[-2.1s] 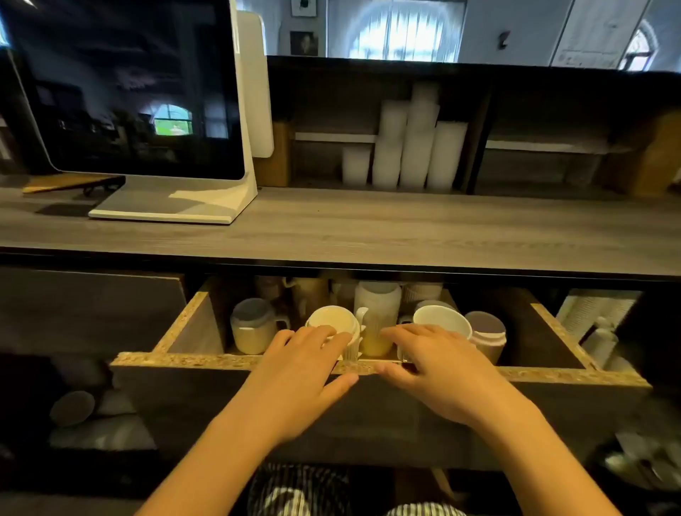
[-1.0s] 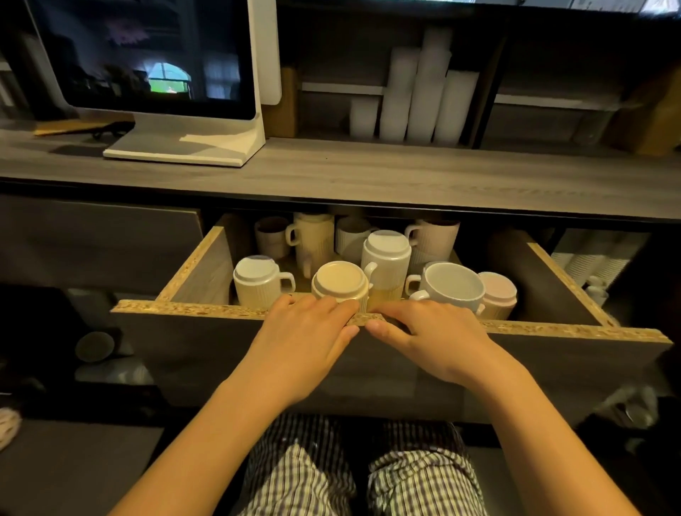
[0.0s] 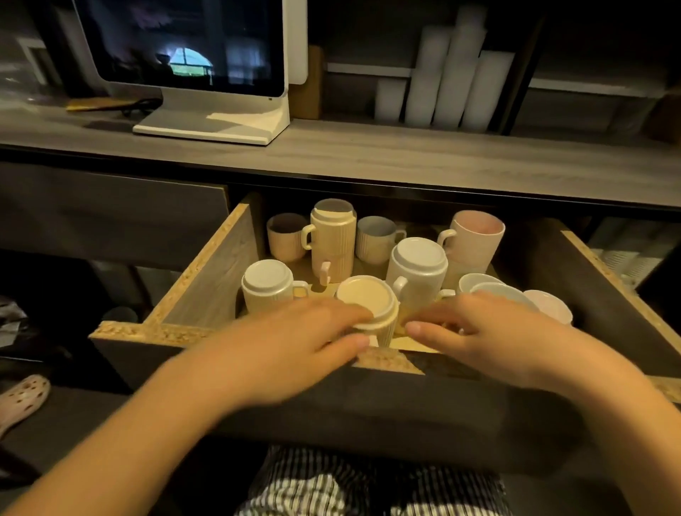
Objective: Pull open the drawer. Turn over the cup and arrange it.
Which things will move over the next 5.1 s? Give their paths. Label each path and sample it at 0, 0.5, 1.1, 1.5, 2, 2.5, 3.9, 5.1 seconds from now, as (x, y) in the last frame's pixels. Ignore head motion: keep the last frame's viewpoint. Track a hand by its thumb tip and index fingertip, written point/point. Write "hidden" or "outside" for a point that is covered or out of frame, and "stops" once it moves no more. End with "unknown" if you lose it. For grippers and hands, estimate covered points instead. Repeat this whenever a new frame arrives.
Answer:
cream ribbed mug: (368, 306) (368, 306) (359, 303) (371, 213) (363, 209) (317, 251) (251, 343) (251, 343)
white ribbed mug: hidden (355, 336) (355, 336) (355, 336) (355, 336) (355, 336) (355, 336) (338, 230)
left hand: (373, 325)/(387, 298) (336, 311)/(350, 275) (336, 314)/(358, 272) (352, 275)/(367, 212) (355, 234)/(356, 186) (330, 267)/(330, 207) (298, 304)/(318, 265) (323, 266)/(340, 236)
right hand: (394, 319)/(382, 321) (350, 290)/(343, 262) (352, 323)/(340, 274) (398, 232)/(379, 191) (375, 213)/(362, 192) (319, 229)/(317, 231) (322, 281)/(312, 266) (343, 260)/(332, 205)

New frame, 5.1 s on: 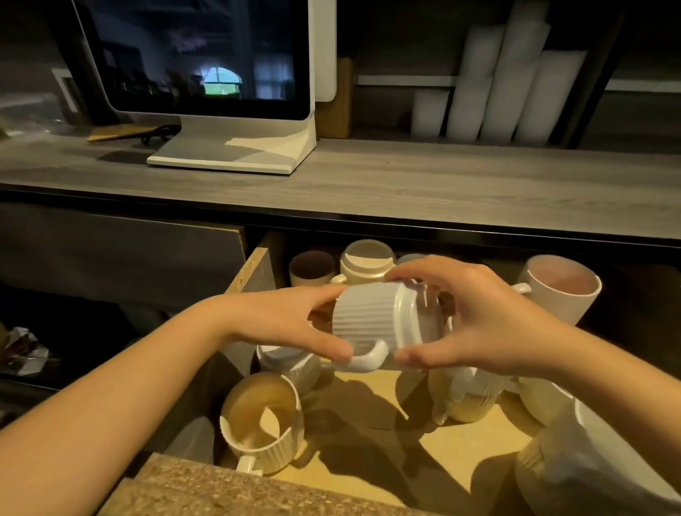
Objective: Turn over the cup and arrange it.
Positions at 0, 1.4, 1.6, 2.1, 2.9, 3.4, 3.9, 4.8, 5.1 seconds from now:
white ribbed mug: (385, 323) (366, 412) (371, 435) (358, 443) stops
white ribbed mug: (476, 378) (476, 378) (476, 378) (476, 378) (500, 348) (493, 346) (501, 304) (523, 365) (504, 406)
left hand: (362, 367)/(380, 302) (357, 435)/(382, 354) (355, 454)/(380, 383) (368, 420)/(385, 361) (464, 367)/(461, 314) (464, 371)/(466, 308) (461, 339)/(464, 280) (511, 405)/(518, 308) (484, 432)/(502, 356)
right hand: (390, 361)/(372, 273) (372, 376)/(358, 365) (377, 403)/(361, 391) (385, 379)/(366, 363) (459, 326)/(469, 299) (440, 336)/(467, 309) (511, 327)/(488, 266) (495, 326)/(479, 320) (482, 364)/(464, 348)

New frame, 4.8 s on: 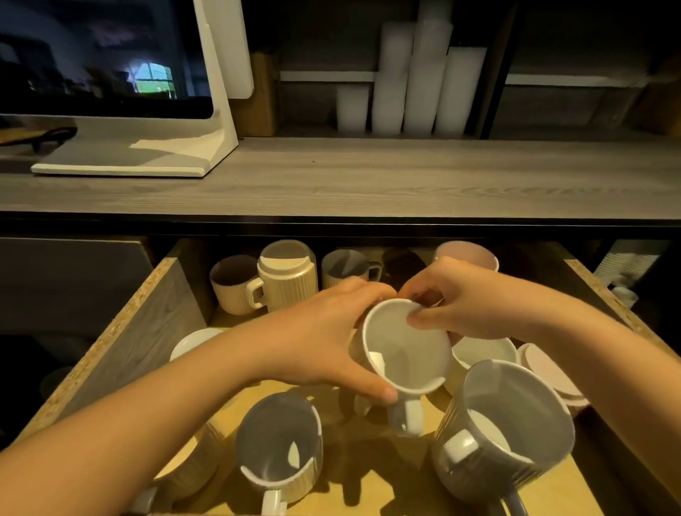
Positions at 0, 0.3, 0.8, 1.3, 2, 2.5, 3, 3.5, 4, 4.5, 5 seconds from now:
white ribbed mug: (404, 354) (396, 394) (394, 445) stops
white ribbed mug: (511, 418) (511, 418) (511, 418) (511, 418) (513, 423) (567, 403) (625, 437) (621, 438) (614, 443) (589, 455) (591, 455)
left hand: (403, 393)/(413, 297) (382, 423)/(405, 344) (385, 438)/(389, 387) (377, 454)/(396, 395) (464, 430)/(484, 373) (490, 431)/(506, 358) (495, 485)/(521, 411) (508, 471)/(532, 398) (502, 478)/(537, 405) (504, 479)/(534, 400) (508, 483)/(533, 403)
right hand: (397, 316)/(385, 312) (388, 354)/(376, 341) (389, 397)/(377, 388) (393, 392)/(384, 384) (444, 421)/(479, 378) (529, 417)/(506, 325) (630, 471)/(558, 373) (631, 476)/(555, 370) (622, 472)/(542, 382) (597, 479)/(533, 396) (589, 474)/(532, 393)

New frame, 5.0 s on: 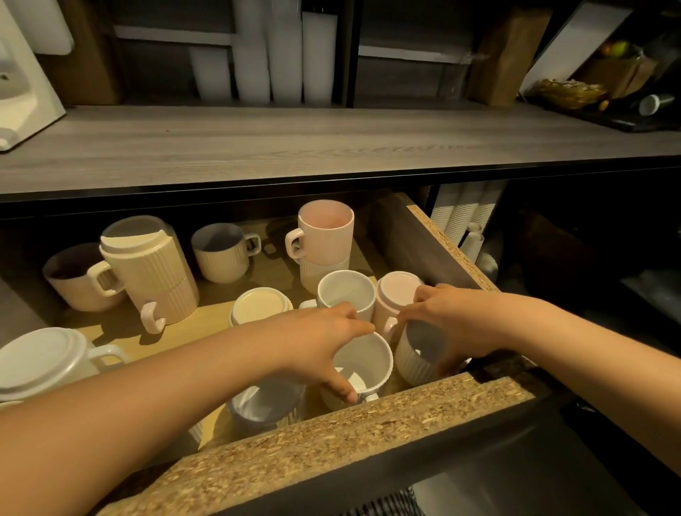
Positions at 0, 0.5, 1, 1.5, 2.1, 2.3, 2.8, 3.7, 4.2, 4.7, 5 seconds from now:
white ribbed mug: (48, 367) (48, 367) (48, 367) (56, 372) (74, 273) (73, 267) (12, 293) (20, 354) (11, 355) (31, 367) (31, 367)
left hand: (364, 389)/(384, 322) (297, 327)/(310, 279) (109, 340)/(127, 290) (84, 384)/(96, 331) (100, 318)/(94, 236) (95, 314)/(86, 229) (16, 346)/(45, 240) (12, 375)/(15, 325) (15, 345)/(24, 289) (149, 270)/(114, 226) (174, 253)/(122, 227)
right hand: (424, 365)/(386, 316) (312, 298)/(292, 270) (167, 313)/(147, 285) (167, 333)/(150, 313) (115, 254)/(112, 252) (115, 247)/(104, 248) (4, 304)/(41, 243) outside/(20, 327) (34, 338)/(38, 310) (170, 286)/(173, 270) (193, 279)/(197, 268)

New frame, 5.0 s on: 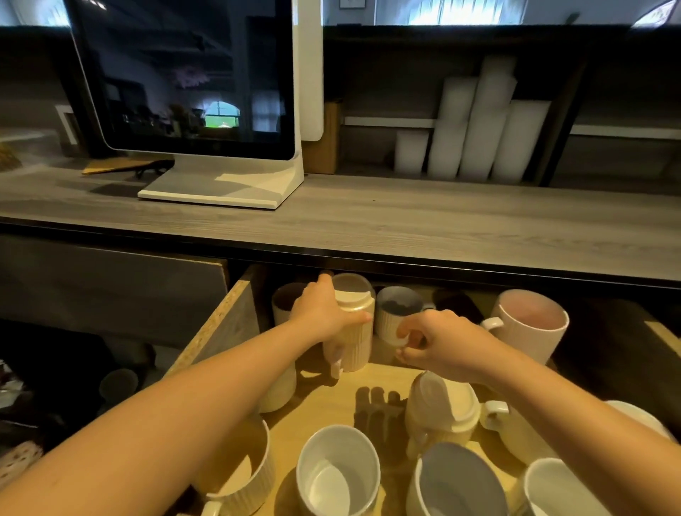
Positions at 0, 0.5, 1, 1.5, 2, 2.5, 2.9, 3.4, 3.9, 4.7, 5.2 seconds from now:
cream ribbed mug: (350, 303) (347, 325) (371, 336) (368, 355) (343, 361) (330, 371) (328, 381) (332, 384) (347, 388) stops
left hand: (371, 314)/(333, 280) (359, 319)/(329, 288) (362, 352)/(357, 309) (371, 389)/(375, 314) (317, 385)/(333, 327) (277, 383)/(300, 336) (278, 383)/(292, 338) (309, 386)/(317, 341) (322, 415)/(321, 373) (321, 415)/(323, 371) (386, 388)/(388, 347)
right hand: (390, 347)/(390, 334) (383, 351)/(383, 311) (382, 350)/(383, 310) (364, 335)/(372, 316) (324, 356)/(346, 317) (311, 363)/(337, 326) (307, 373)/(335, 345) (314, 388)/(332, 350) (348, 439)/(352, 426) (349, 449)/(351, 440) (422, 378)/(418, 361)

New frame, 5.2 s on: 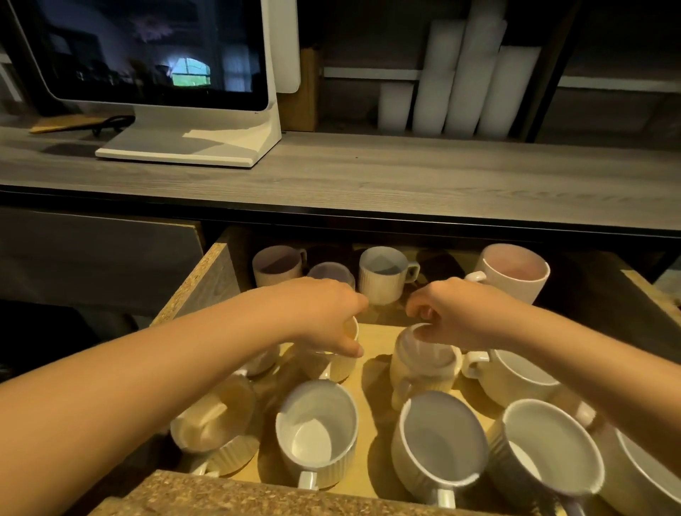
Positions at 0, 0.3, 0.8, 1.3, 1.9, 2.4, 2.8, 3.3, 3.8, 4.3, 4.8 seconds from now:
cream ribbed mug: (426, 362) (433, 358) (431, 347) (424, 260) (425, 281) (426, 327) (418, 346) (416, 350) (416, 350) stops
white ribbed mug: (516, 378) (516, 378) (516, 378) (516, 378) (516, 378) (516, 378) (516, 378) (516, 378) (516, 378) (539, 365) (526, 366)
left hand: (370, 342)/(373, 303) (393, 355)/(394, 312) (386, 351)/(390, 301) (400, 299)/(395, 252) (437, 311)/(410, 238) (426, 343)/(419, 282) (413, 357)/(416, 302) (411, 359)/(412, 304) (412, 361)/(411, 302) (465, 341)/(469, 296) (438, 366)/(433, 308)
right hand: (406, 331)/(402, 316) (405, 374)/(401, 325) (391, 347)/(407, 314) (435, 297)/(429, 239) (429, 261)/(420, 277) (432, 302)/(421, 296) (427, 325)/(412, 309) (430, 327)/(412, 309) (438, 318)/(420, 311) (499, 333)/(517, 322) (481, 368)/(482, 327)

